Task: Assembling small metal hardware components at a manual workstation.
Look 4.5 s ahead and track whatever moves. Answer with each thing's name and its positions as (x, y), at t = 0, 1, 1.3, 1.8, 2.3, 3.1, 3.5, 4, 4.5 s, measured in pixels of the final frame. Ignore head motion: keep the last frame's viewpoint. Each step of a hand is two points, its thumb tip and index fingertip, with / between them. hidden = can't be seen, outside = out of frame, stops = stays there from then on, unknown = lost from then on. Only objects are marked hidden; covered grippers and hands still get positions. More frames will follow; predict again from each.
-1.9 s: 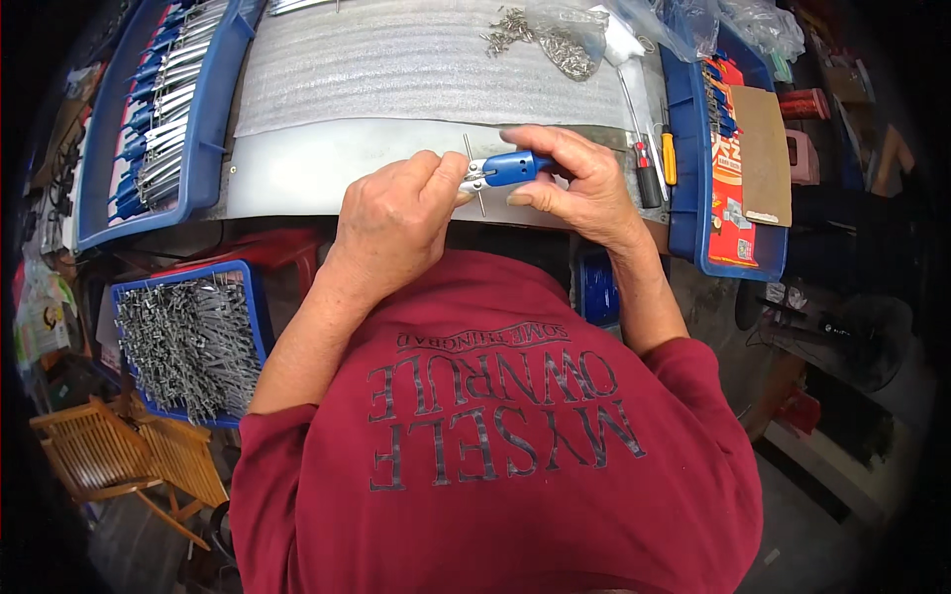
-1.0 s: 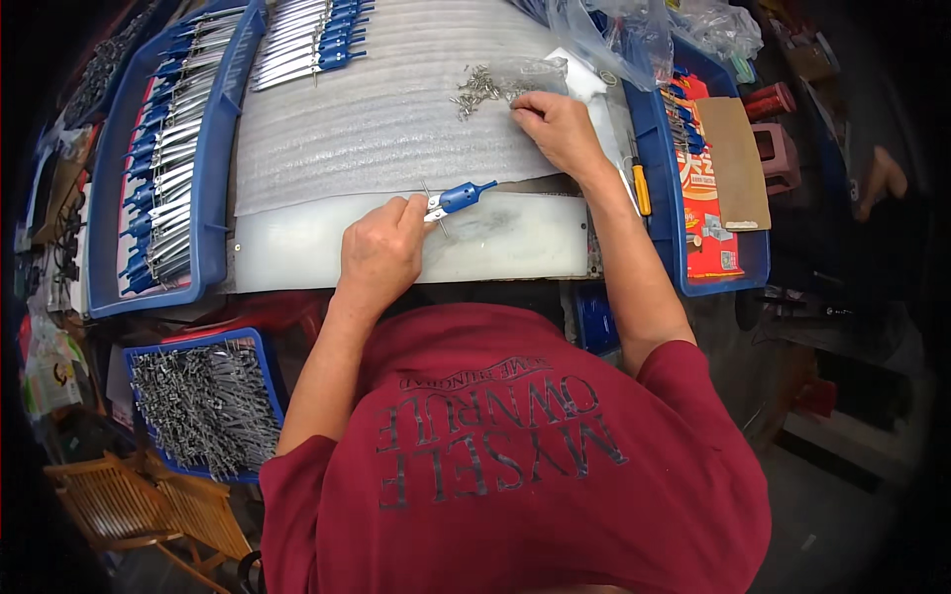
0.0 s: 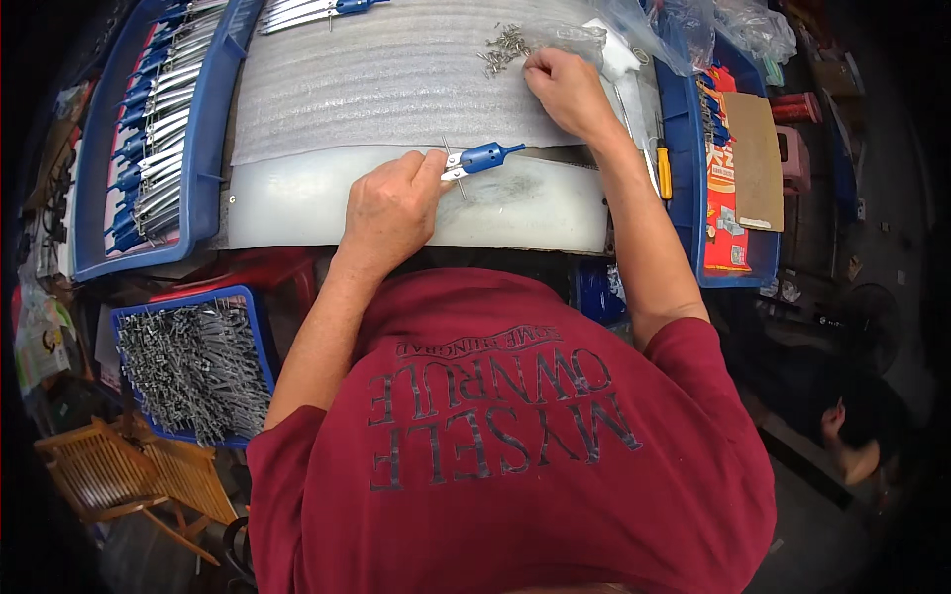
right hand: (530, 73)/(530, 70) (515, 145)/(520, 140) (509, 151)/(512, 147) (507, 155)/(509, 151) (511, 156)/(508, 151) (500, 157)/(515, 151) (498, 155)/(515, 150) (528, 76)/(528, 67) (537, 90)/(537, 84)

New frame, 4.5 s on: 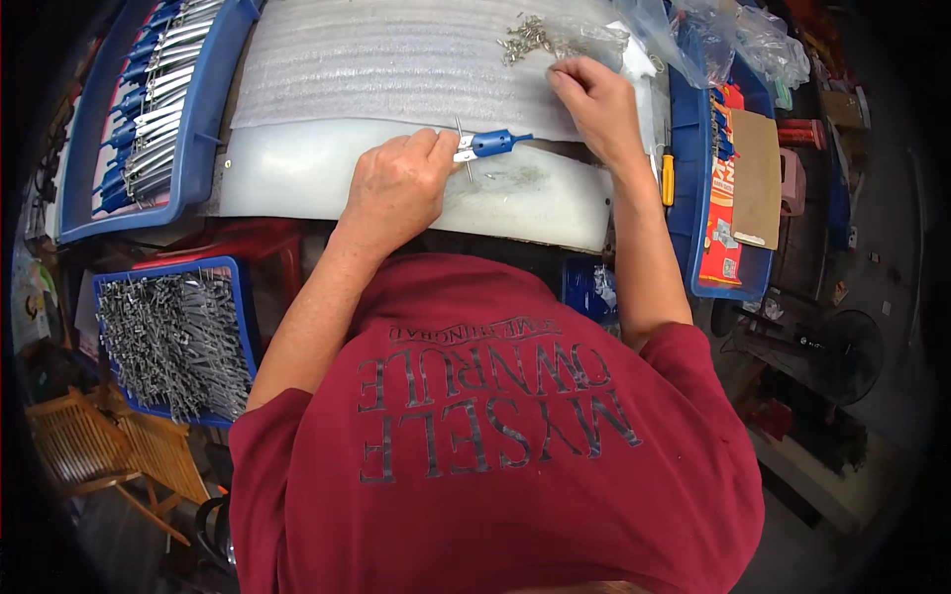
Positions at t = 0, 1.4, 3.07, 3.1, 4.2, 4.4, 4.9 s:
metal drafting compass with blue cap: (473, 146) (501, 115) (472, 139) stops
left hand: (448, 163)/(444, 151) (466, 140)/(457, 133) (449, 158)/(450, 137) (449, 158)/(450, 137) (439, 159)/(441, 153) stops
right hand: (553, 81)/(553, 76) (522, 142)/(528, 148) (518, 131)/(522, 127) (517, 131)/(522, 128) (509, 132)/(520, 130) (509, 131)/(520, 129) (544, 86)/(547, 80)

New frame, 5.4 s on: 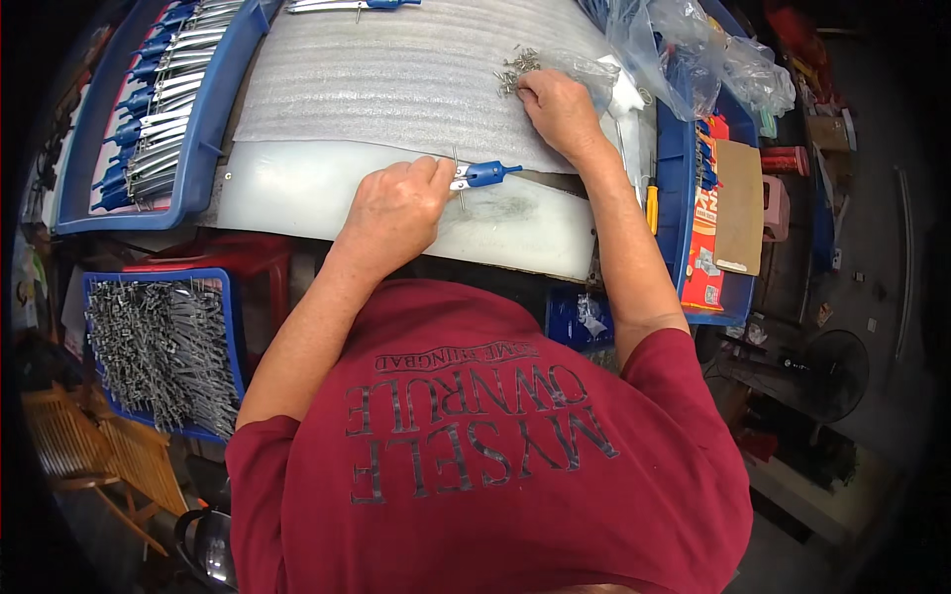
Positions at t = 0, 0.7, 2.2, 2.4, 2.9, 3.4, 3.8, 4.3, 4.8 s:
metal drafting compass with blue cap: (467, 175) (466, 175) (469, 175) (468, 175) (468, 174) (474, 186) (476, 189) (421, 93) (362, 14)
left hand: (441, 191)/(440, 179) (437, 192)/(436, 182) (431, 189)/(436, 182) (432, 188)/(437, 181) (441, 188)/(438, 178) (445, 204)/(444, 189) (447, 207)/(450, 186) (389, 112)/(397, 93) (345, 22)/(348, 10)
right hand: (524, 91)/(525, 88) (520, 88)/(524, 83) (503, 173)/(513, 174) (500, 172)/(513, 171) (506, 163)/(512, 150) (503, 176)/(498, 176) (507, 176)/(507, 185) (515, 170)/(515, 147) (497, 187)/(500, 164)

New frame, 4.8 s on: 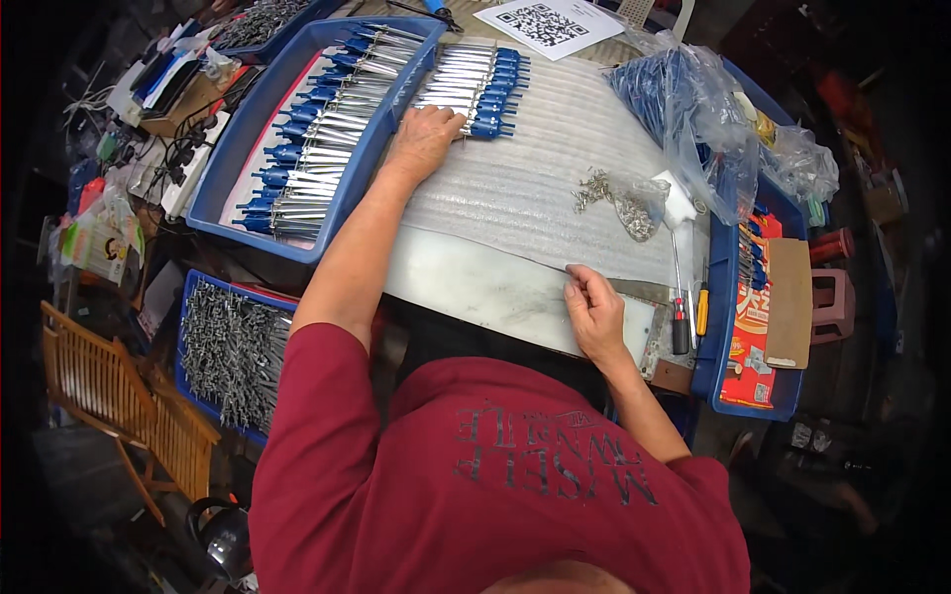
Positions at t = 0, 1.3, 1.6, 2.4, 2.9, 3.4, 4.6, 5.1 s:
bare metal drafting compass frame: hidden hidden hidden hidden hidden (214, 293) (445, 280) (511, 267)
left hand: (456, 134)/(459, 124) (305, 167)/(299, 159) (280, 188)/(275, 177) (224, 337)/(218, 336) (229, 295)/(225, 291) (219, 301)/(219, 299) (398, 242)/(400, 248) (474, 236)/(491, 218)
right hand: (569, 288)/(573, 270) (575, 287)/(575, 273) (578, 287)/(577, 274) (586, 278)/(584, 262) (589, 279)/(588, 263) (587, 279)/(587, 264) (463, 304)/(466, 276) (533, 291)/(502, 291)

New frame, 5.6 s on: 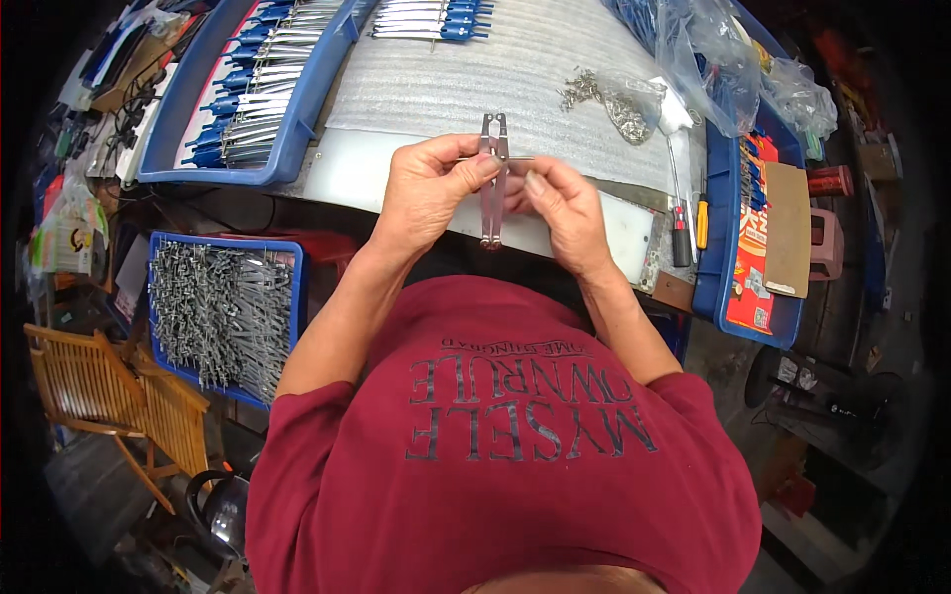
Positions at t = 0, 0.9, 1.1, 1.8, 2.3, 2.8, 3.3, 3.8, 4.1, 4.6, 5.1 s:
bare metal drafting compass frame: (492, 178) (508, 192) (508, 194) (511, 200) (515, 189) (510, 196) (513, 189) (514, 190) (516, 188) (513, 181) (515, 178)
left hand: (495, 164)/(501, 149) (507, 175)/(511, 163) (506, 179)/(510, 167) (511, 185)/(515, 174) (517, 193)/(522, 184) (512, 194)/(519, 192) (516, 204)/(521, 199) (515, 208)/(521, 195) (514, 216)/(521, 200) (511, 205)/(517, 198) (515, 210)/(512, 205)
right hand: (525, 180)/(505, 173) (523, 173)/(516, 167) (520, 177)/(515, 172) (524, 184)/(521, 183) (532, 172)/(528, 172) (525, 176)/(525, 169) (531, 168)/(530, 159) (528, 175)/(530, 157) (530, 175)/(531, 153) (522, 178)/(526, 148) (519, 185)/(529, 145)

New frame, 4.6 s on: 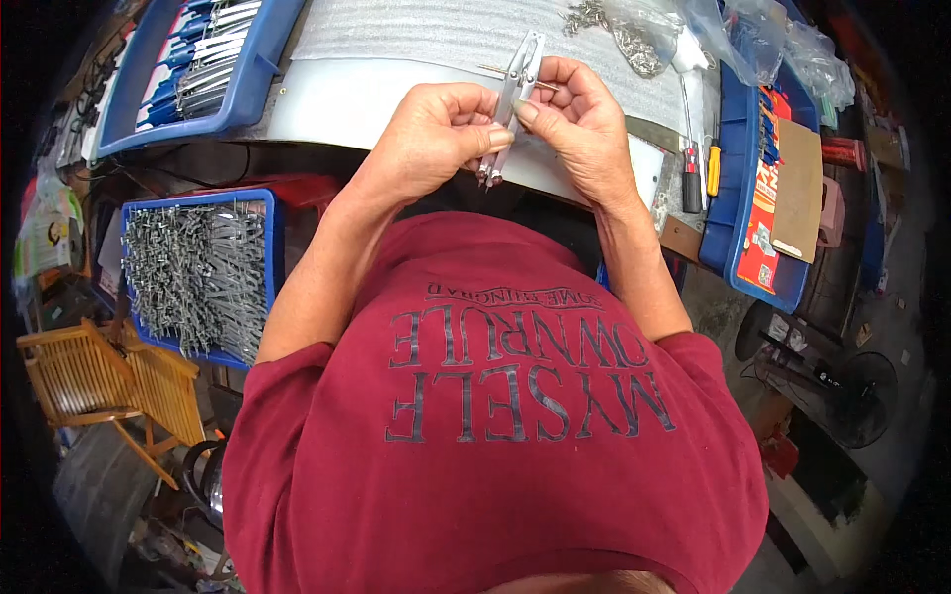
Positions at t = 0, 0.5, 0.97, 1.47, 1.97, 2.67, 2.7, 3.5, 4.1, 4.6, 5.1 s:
bare metal drafting compass frame: (511, 107) (513, 104) (515, 106) (525, 125) (531, 131) (545, 139) (545, 139) (546, 140) (535, 139) stops
left hand: (508, 133)/(515, 126) (512, 140)/(509, 134) (509, 143)/(508, 139) (510, 164)/(511, 158) (512, 172)/(511, 164) (526, 180)/(524, 172) (525, 179)/(524, 171) (531, 182)/(528, 176) (518, 172)/(521, 170) (517, 169)/(520, 161) (514, 165)/(517, 162)
right hand: (522, 104)/(526, 72) (518, 111)/(529, 68) (525, 105)/(533, 74) (561, 70)/(550, 69) (567, 77)/(561, 81) (583, 83)/(579, 89) (582, 84)/(578, 89) (584, 87)/(579, 94) (576, 87)/(565, 97) (582, 87)/(565, 90) (576, 99)/(560, 89)

